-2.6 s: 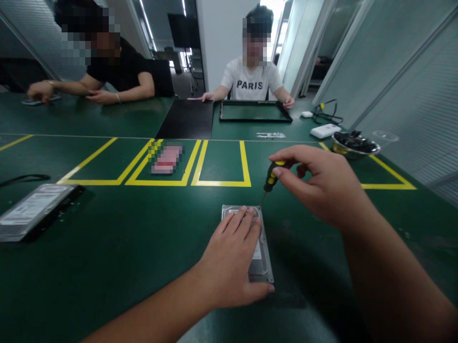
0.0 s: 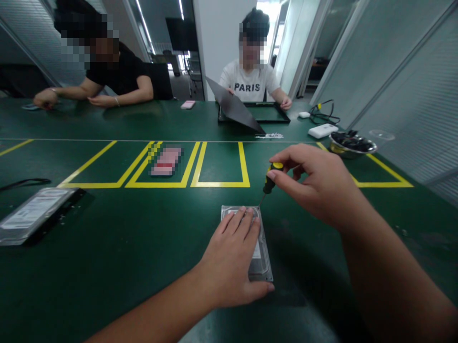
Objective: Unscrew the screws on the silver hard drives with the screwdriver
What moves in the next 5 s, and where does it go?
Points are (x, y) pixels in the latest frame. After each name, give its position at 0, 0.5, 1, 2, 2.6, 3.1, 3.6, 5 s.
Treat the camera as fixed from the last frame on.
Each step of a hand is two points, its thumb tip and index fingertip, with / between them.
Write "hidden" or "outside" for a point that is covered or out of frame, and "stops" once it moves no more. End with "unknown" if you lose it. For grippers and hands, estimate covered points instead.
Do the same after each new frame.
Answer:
right hand: (273, 173)/(273, 170) (276, 170)/(270, 168) (281, 168)/(270, 164) (283, 168)/(270, 165) (276, 171)/(270, 166) (276, 170)/(270, 168) (276, 170)/(271, 166) (278, 169)/(270, 160)

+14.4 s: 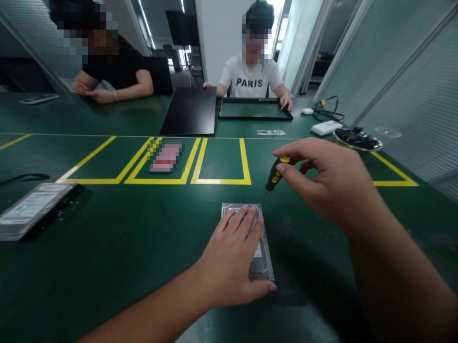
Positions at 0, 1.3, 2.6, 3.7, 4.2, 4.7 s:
black and yellow screwdriver: (273, 178) (273, 179) hidden (308, 210) (312, 215) (310, 216)
right hand: (284, 166)/(274, 160) (281, 168)/(276, 167) (323, 185)/(332, 161) (311, 232)/(303, 217) (320, 239)/(309, 221) unknown

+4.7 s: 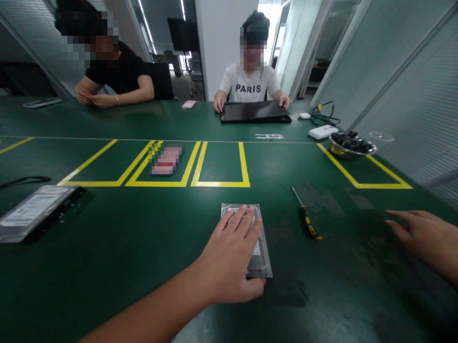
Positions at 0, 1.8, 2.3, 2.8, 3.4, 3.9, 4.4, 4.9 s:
left hand: (263, 283)/(264, 220) (264, 283)/(265, 221) (262, 281)/(265, 221) (262, 280)/(265, 221) (261, 281)/(265, 222) (259, 277)/(264, 224) (256, 240)/(258, 233) (258, 240)/(262, 241)

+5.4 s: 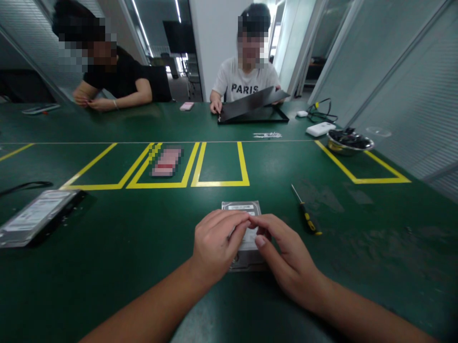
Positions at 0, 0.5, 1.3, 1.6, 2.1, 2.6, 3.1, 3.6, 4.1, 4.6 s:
black and yellow screwdriver: (306, 213) (306, 213) (306, 213) (306, 213) (306, 213) (306, 213) (306, 213) (306, 213) (306, 213) (297, 198)
left hand: (246, 223)/(252, 219) (240, 220)/(241, 223) (242, 219)/(241, 218) (225, 225)/(224, 224) (221, 231)/(223, 229) (220, 231)/(222, 233) (221, 233)/(225, 235) (223, 230)/(225, 232) (221, 229)/(222, 233) (218, 233)/(221, 236)
right hand: (260, 240)/(249, 224) (242, 261)/(241, 240) (239, 280)/(236, 237) (239, 277)/(237, 237) (240, 276)/(236, 237) (241, 277)/(236, 237) (242, 275)/(236, 237) (242, 276)/(236, 238) (239, 275)/(236, 238) (297, 215)/(298, 215)

